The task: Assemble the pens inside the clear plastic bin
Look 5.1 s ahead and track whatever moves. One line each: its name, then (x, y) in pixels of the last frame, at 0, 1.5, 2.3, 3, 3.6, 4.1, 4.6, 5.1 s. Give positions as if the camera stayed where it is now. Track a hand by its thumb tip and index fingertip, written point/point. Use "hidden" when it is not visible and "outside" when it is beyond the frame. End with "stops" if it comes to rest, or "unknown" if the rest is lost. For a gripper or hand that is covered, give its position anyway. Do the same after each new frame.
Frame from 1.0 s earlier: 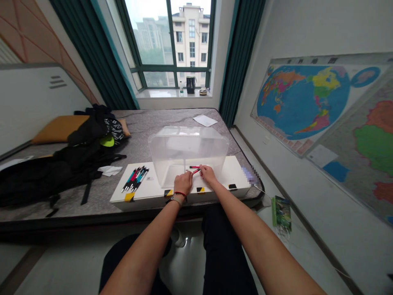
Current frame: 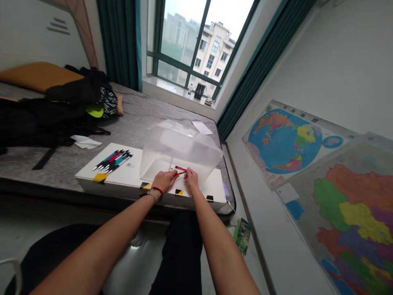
red pen with black grip: (179, 174) (176, 170) (171, 169) stops

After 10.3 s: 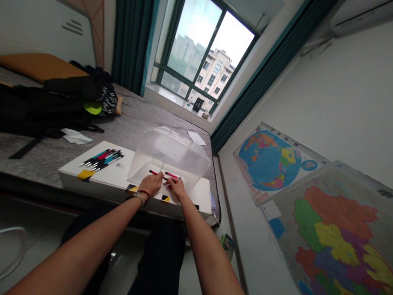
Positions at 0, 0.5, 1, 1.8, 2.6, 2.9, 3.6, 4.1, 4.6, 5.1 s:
red pen with black grip: (158, 175) (157, 174) (152, 172) (151, 172) (149, 171) (152, 172) (157, 170) (153, 169) (150, 167) (155, 170)
right hand: (168, 178)/(166, 180) (169, 180)/(170, 178) (175, 176)/(175, 177) (175, 179)/(180, 172) (179, 175)/(177, 178) (177, 174)/(177, 175) (172, 178)/(172, 179) (167, 181)/(166, 185) (165, 185)/(162, 185) (174, 180)/(170, 180)

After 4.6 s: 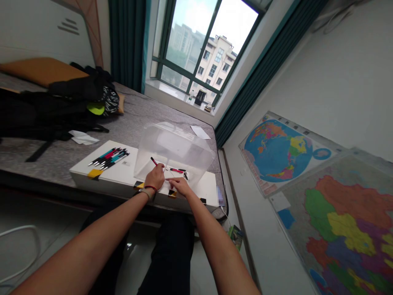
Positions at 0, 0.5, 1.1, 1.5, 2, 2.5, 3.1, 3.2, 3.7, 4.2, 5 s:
red pen with black grip: (155, 164) (160, 166) (161, 168) (159, 167) (160, 165) (164, 167) stops
black pen: hidden hidden hidden hidden hidden hidden hidden hidden (122, 153) (124, 151) (172, 167)
left hand: (162, 170)/(164, 167) (164, 173)/(166, 170) (167, 174)/(167, 174) (168, 175)/(168, 173) (169, 175)/(171, 166) (170, 176)/(170, 175) (126, 166)/(127, 163) (125, 159)/(125, 156) (127, 162)/(123, 157) (128, 159)/(124, 159) (173, 168)/(170, 164)
right hand: (171, 181)/(168, 180) (179, 175)/(175, 175) (181, 174)/(178, 174) (180, 174)/(178, 174) (181, 174)/(178, 174) (180, 175)/(177, 174) (181, 174)/(178, 175) (181, 174)/(178, 175) (180, 174)/(178, 175) (181, 173)/(178, 175) (184, 170)/(179, 175)

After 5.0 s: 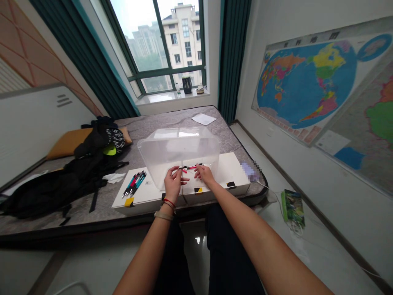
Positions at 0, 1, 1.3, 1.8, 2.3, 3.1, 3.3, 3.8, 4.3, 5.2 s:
black pen: (180, 169) (177, 174) (176, 175) stops
left hand: (181, 169)/(178, 167) (188, 174)/(186, 170) (187, 174)/(186, 171) stops
right hand: (197, 164)/(195, 171) (192, 168)/(193, 175) (191, 169)/(194, 175) (191, 168)/(194, 176) (191, 167)/(194, 175) (191, 169)/(193, 174) (192, 167)/(193, 174) (191, 169)/(194, 174) (191, 169)/(193, 173) (193, 172)/(193, 165)

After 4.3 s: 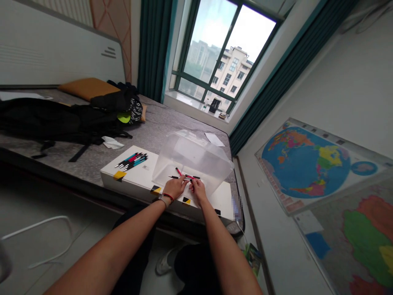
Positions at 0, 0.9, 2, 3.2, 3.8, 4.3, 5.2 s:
black pen: (177, 179) (176, 178) (181, 178) (186, 180) stops

